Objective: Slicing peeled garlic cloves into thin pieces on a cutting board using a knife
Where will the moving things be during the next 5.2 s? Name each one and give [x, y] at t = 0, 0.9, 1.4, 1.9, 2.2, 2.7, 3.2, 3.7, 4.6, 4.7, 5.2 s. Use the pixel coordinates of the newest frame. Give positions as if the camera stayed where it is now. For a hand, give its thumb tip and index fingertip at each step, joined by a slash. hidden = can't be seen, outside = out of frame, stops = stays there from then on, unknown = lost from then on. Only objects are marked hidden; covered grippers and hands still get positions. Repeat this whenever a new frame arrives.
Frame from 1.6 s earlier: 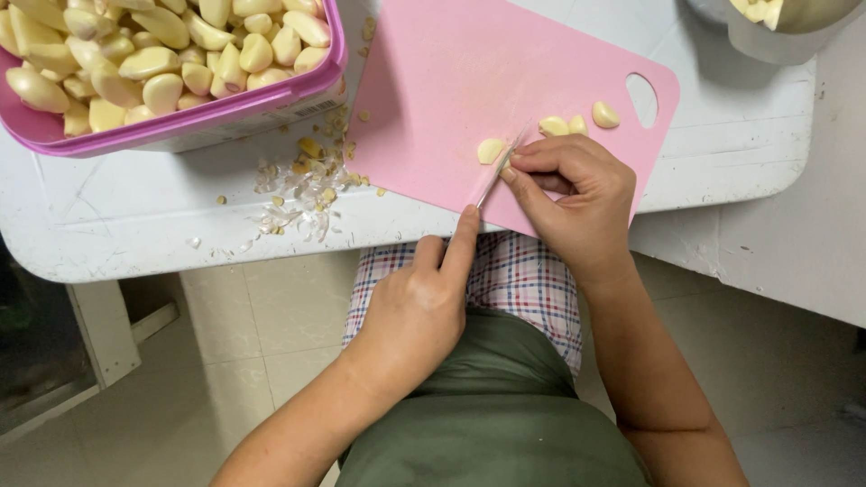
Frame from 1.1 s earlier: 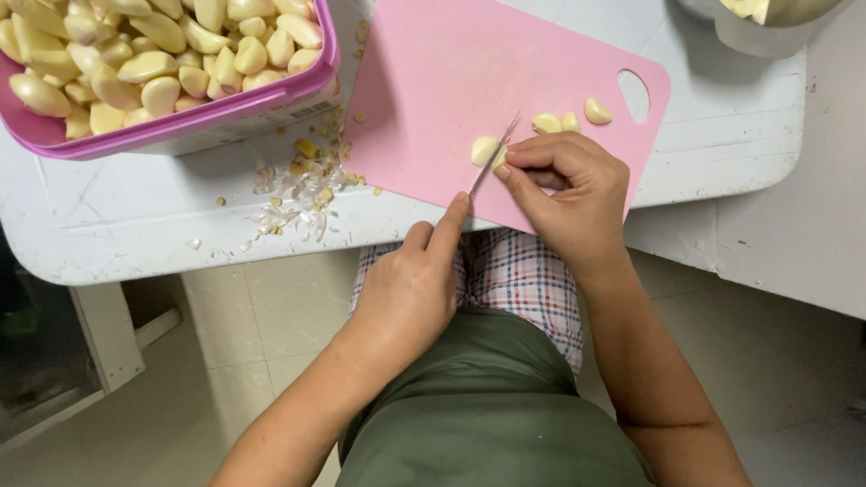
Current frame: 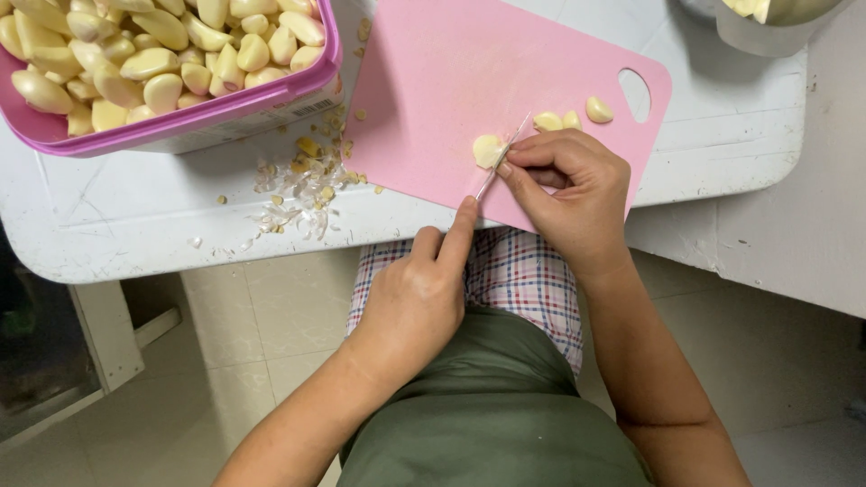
left hand: [443, 266]/[470, 199] [440, 272]/[467, 204] [444, 258]/[470, 191] [438, 278]/[465, 206] [436, 282]/[463, 212] [440, 272]/[469, 203] [442, 272]/[469, 202] [439, 272]/[466, 201] [435, 282]/[465, 212] [431, 283]/[462, 214] [435, 274]/[465, 207]

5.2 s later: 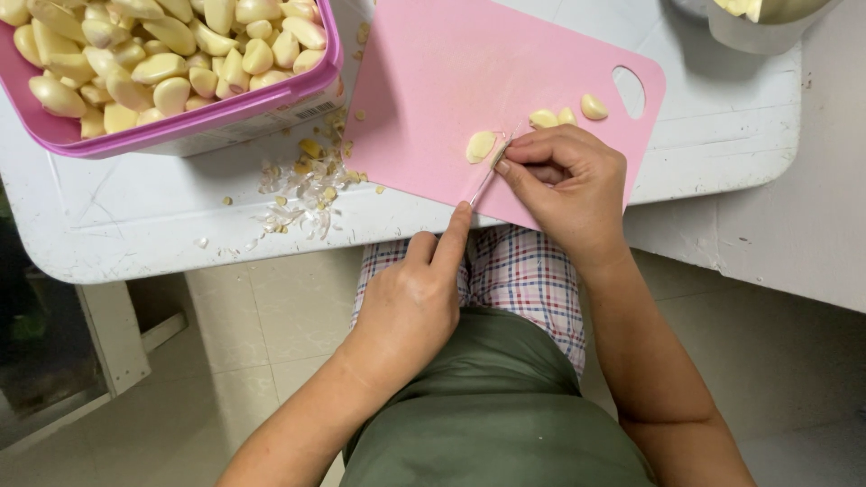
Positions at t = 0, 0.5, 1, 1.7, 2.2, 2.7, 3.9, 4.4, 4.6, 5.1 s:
small kitchen knife: [480, 185] [485, 176] [492, 162] [471, 186] [464, 197] [471, 191] [485, 190] [486, 189] [487, 185] [481, 193]
peeled garlic clove: [543, 119] [543, 119] [543, 119] [543, 119] [543, 119] [531, 130] [504, 164] stops
left hand: [436, 271]/[464, 204] [444, 261]/[472, 192] [453, 251]/[477, 182] [433, 253]/[451, 203] [422, 233]/[449, 206] [439, 247]/[448, 204] [448, 261]/[465, 215] [444, 262]/[467, 217] [446, 257]/[468, 213] [437, 266]/[461, 220]
right hand: [501, 162]/[512, 147] [502, 162]/[513, 145] [501, 165]/[512, 148] [491, 170]/[504, 154] outside/[825, 27] [528, 134]/[533, 120] [502, 171]/[512, 157] stops

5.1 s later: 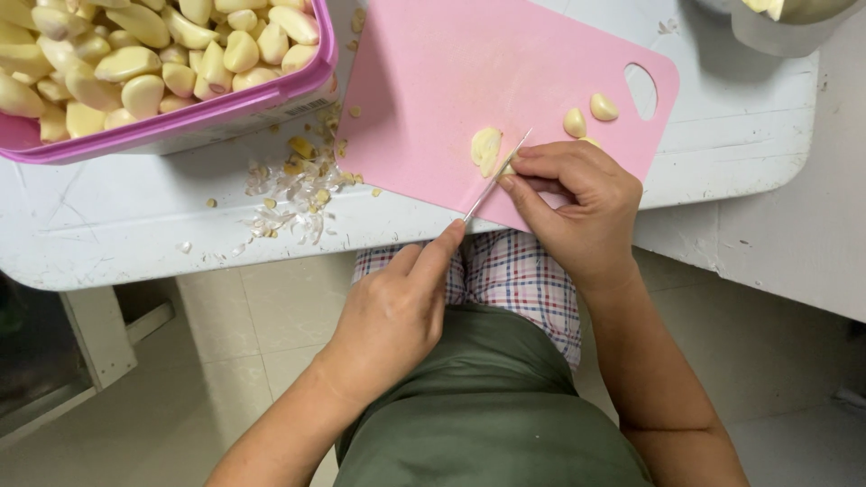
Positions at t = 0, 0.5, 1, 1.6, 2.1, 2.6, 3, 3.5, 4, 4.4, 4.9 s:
small kitchen knife: [482, 198] [480, 198] [481, 196] [492, 177] [485, 183] [484, 194] [482, 197] [487, 189] [497, 169] [482, 183] [487, 192]
left hand: [434, 273]/[460, 226] [430, 275]/[457, 230] [431, 275]/[460, 227] [448, 255]/[472, 204] [440, 264]/[466, 209] [435, 271]/[465, 220] [431, 277]/[462, 224] [437, 266]/[468, 215] [450, 247]/[478, 196] [443, 247]/[464, 205] [437, 266]/[466, 219]

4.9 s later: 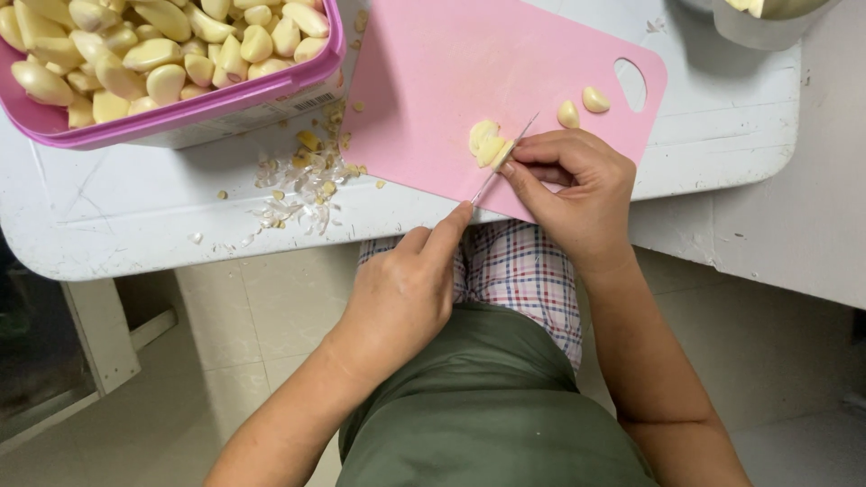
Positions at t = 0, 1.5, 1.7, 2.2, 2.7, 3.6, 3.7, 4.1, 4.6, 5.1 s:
small kitchen knife: [487, 181] [497, 163] [482, 177] [487, 183] [487, 181] [502, 158] [494, 168] [482, 183] [483, 187] [488, 179]
left hand: [440, 253]/[467, 207] [451, 240]/[478, 187] [440, 244]/[460, 202] [437, 257]/[466, 209] [437, 252]/[464, 209] [457, 234]/[482, 182] [449, 242]/[475, 189] [436, 253]/[460, 210] [432, 260]/[461, 214] [443, 248]/[467, 208]

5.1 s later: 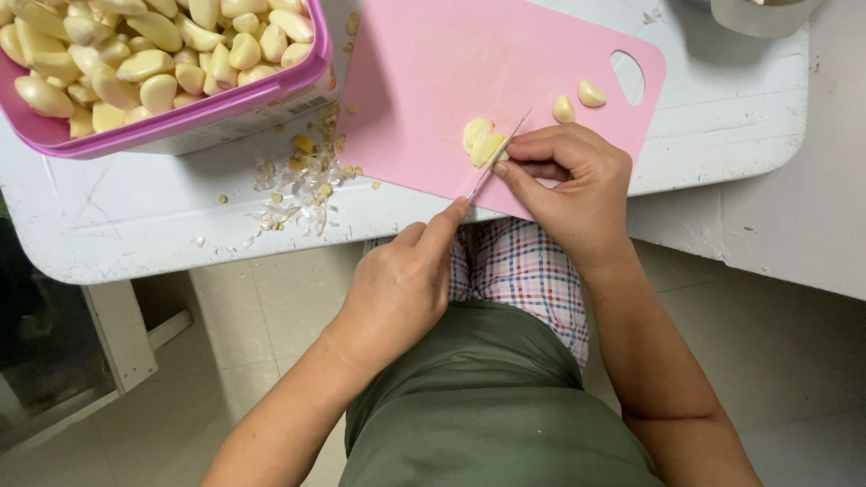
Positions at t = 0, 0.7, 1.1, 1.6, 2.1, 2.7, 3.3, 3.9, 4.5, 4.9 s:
small kitchen knife: [482, 177] [496, 154] [474, 181] [476, 185] [481, 178] [487, 167] [484, 171] [477, 182] stops
left hand: [438, 247]/[462, 206] [455, 228]/[479, 179] [433, 247]/[454, 208] [432, 255]/[455, 214] [439, 247]/[461, 208] [444, 240]/[467, 197] [439, 245]/[464, 196] [432, 256]/[456, 209] [440, 246]/[462, 206] [433, 257]/[459, 208]

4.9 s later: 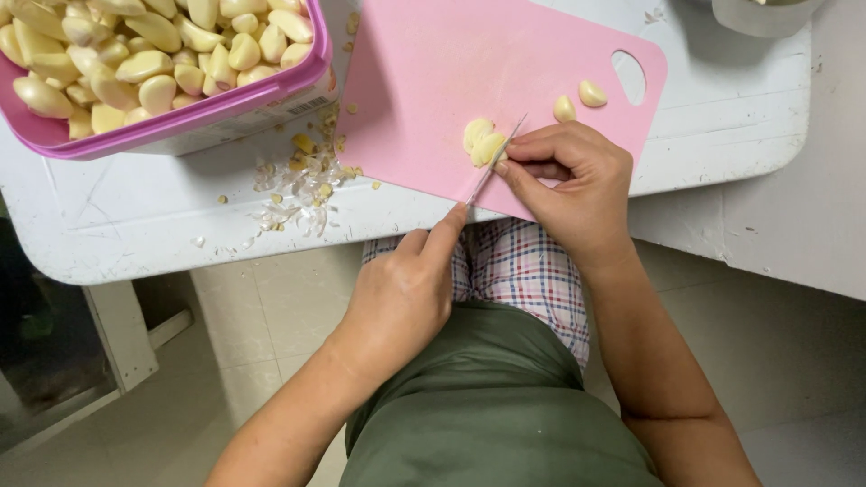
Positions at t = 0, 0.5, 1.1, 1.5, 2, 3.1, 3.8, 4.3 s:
small kitchen knife: [480, 181] [486, 170] [479, 173] [481, 181] [479, 182] [494, 160] [477, 189] [477, 188]
left hand: [433, 258]/[460, 208] [441, 245]/[466, 198] [441, 238]/[461, 197] [436, 253]/[460, 208] [438, 251]/[460, 211] [452, 236]/[477, 183] [435, 259]/[459, 215] [435, 255]/[460, 213]

